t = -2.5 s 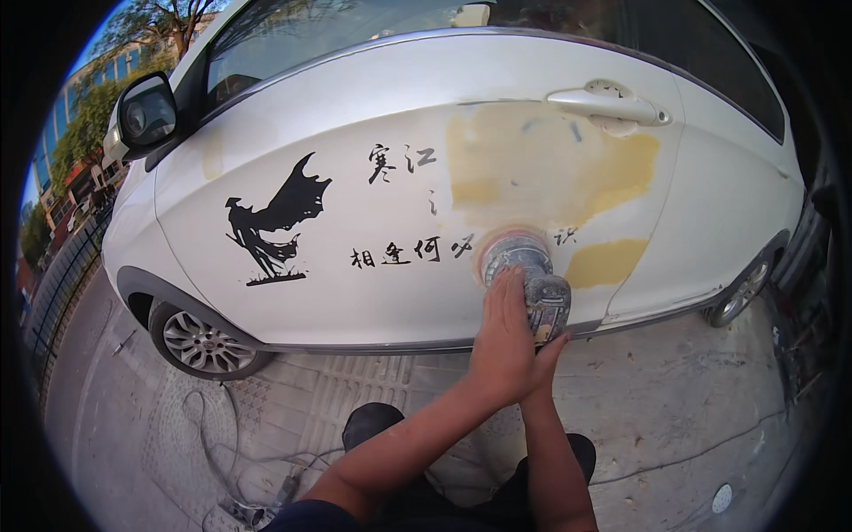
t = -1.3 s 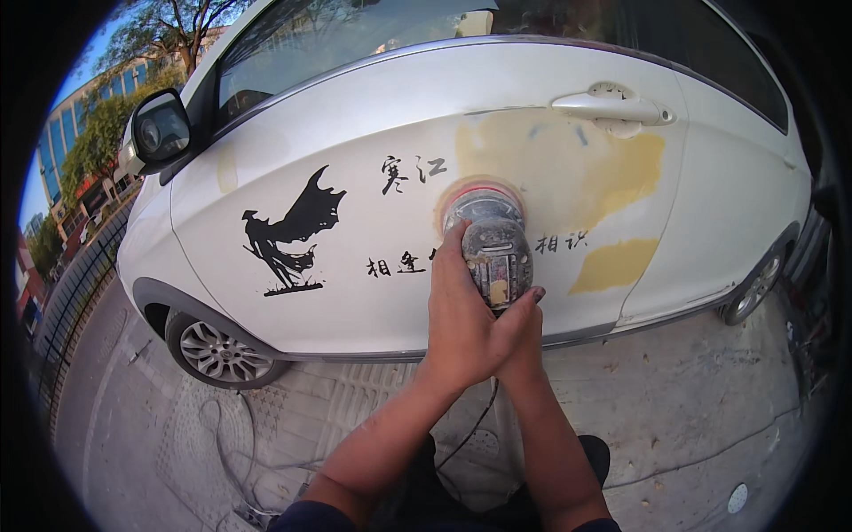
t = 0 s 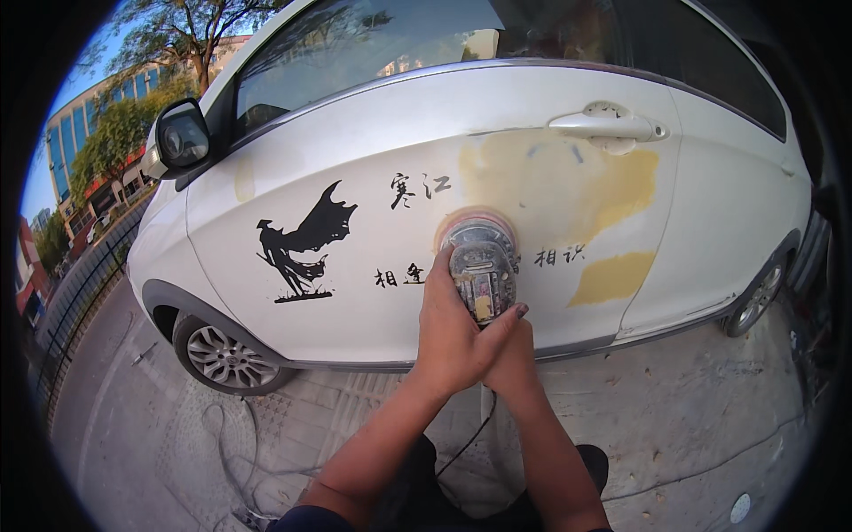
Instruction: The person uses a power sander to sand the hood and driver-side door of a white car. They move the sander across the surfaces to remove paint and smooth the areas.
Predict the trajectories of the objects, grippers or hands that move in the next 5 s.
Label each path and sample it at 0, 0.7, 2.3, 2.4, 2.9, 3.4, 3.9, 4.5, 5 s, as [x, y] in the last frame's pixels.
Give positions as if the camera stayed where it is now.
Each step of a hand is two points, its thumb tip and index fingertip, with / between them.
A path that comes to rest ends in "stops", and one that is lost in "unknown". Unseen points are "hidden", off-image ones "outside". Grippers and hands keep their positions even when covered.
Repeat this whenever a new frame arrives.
gray orbital power sander: [479, 265] [480, 216] [539, 259] [546, 254] [563, 258] [557, 277] [517, 282] [507, 285] [614, 276]
left hand: [519, 305]/[448, 245] [522, 260]/[444, 197] [569, 318]/[521, 249] [574, 314]/[528, 242] [590, 319]/[551, 249] [579, 337]/[543, 268] [543, 338]/[500, 273] [542, 335]/[490, 273] [573, 330]/[571, 268]
right hand: [455, 325]/[464, 307] [460, 291]/[475, 271] [568, 307]/[532, 297] [575, 305]/[538, 292] [592, 310]/[554, 289] [579, 333]/[547, 311] [502, 336]/[501, 325] [495, 333]/[500, 318] [591, 303]/[588, 307]

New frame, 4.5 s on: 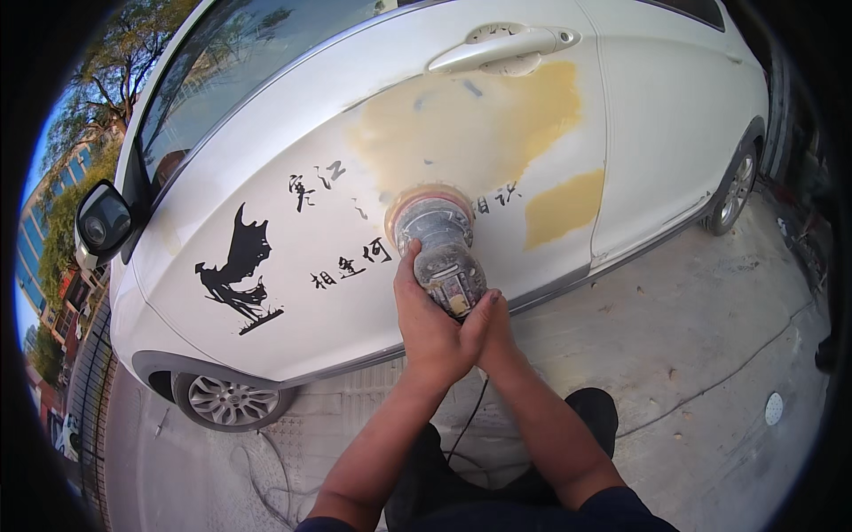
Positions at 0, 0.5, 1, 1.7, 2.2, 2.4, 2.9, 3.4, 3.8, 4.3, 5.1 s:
gray orbital power sander: [441, 250] [560, 206] [493, 224] [475, 241] [540, 214] [493, 239] [560, 204] [549, 199] [488, 233] [569, 187] [512, 227]
left hand: [490, 294]/[411, 245] [525, 279]/[501, 212] [422, 89]/[420, 37] [524, 58]/[520, 46] [511, 53]/[521, 44] [510, 52]/[523, 45] [518, 55]/[523, 51] [521, 56]/[522, 56] [517, 49]/[522, 48] [519, 52]/[518, 52] [526, 48]/[516, 53]
right hand: [446, 303]/[450, 285] [543, 242]/[541, 247] [488, 271]/[496, 274] [478, 290]/[488, 280] [521, 258]/[523, 262] [492, 284]/[500, 277] [541, 246]/[546, 250] [539, 242]/[544, 243] [472, 277]/[482, 269] [552, 228]/[554, 233] [495, 275]/[506, 269]

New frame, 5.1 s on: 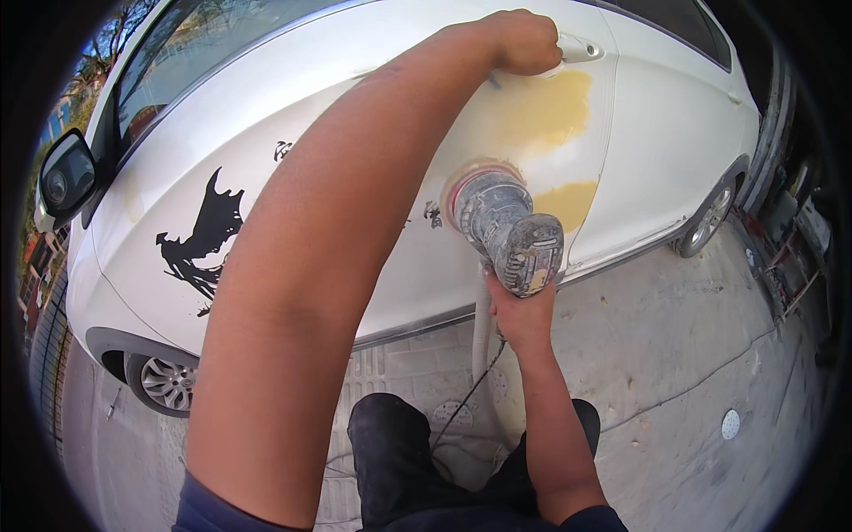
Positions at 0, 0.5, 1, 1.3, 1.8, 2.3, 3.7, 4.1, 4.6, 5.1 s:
gray orbital power sander: [503, 227] [430, 241] [533, 225] [536, 209] [552, 209] [585, 166] [565, 122] [573, 118] [580, 124] [566, 168]
right hand: [481, 275]/[491, 270] [440, 296]/[452, 273] [513, 266]/[516, 262] [519, 254]/[522, 253] [540, 249]/[543, 249] [573, 211]/[578, 215] [569, 176]/[580, 189] [574, 171]/[585, 184] [577, 173]/[586, 186] [560, 213]/[563, 217]

